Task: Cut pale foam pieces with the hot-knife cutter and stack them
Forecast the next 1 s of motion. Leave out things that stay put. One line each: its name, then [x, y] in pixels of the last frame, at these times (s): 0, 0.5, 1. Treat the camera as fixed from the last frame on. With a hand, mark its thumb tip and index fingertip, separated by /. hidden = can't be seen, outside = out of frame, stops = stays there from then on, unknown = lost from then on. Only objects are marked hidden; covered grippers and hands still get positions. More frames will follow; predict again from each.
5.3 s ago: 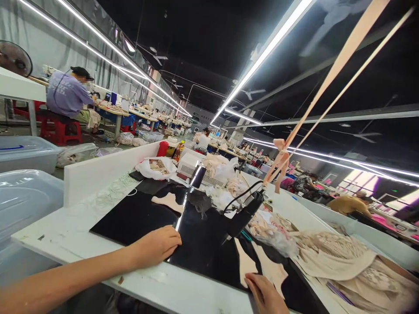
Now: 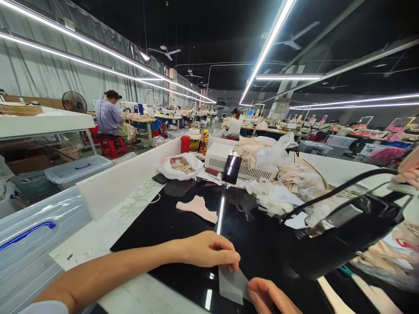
translucent grey fabric piece: [233, 284] [236, 274] [240, 275]
left hand: [242, 262]/[234, 274] [234, 275]/[220, 285] [228, 260]/[220, 277]

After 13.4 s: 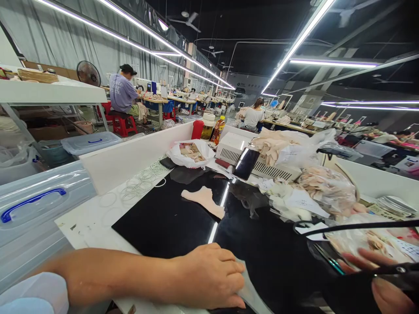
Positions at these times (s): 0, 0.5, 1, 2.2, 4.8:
black hot-knife cutter: [353, 268] [331, 246] [320, 240] [319, 238] outside
translucent grey fabric piece: [251, 290] [249, 286] [249, 284] [248, 283] outside
left hand: [246, 313]/[231, 282] outside/[232, 281] [244, 307]/[233, 283] [245, 307]/[232, 282] outside

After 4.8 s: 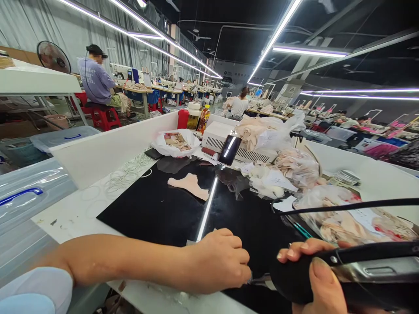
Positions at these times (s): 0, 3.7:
black hot-knife cutter: [350, 276] [263, 222]
translucent grey fabric piece: [262, 282] [209, 247]
left hand: [241, 272]/[234, 274] [191, 254]/[193, 241]
right hand: [300, 247]/[337, 244] [232, 208]/[260, 199]

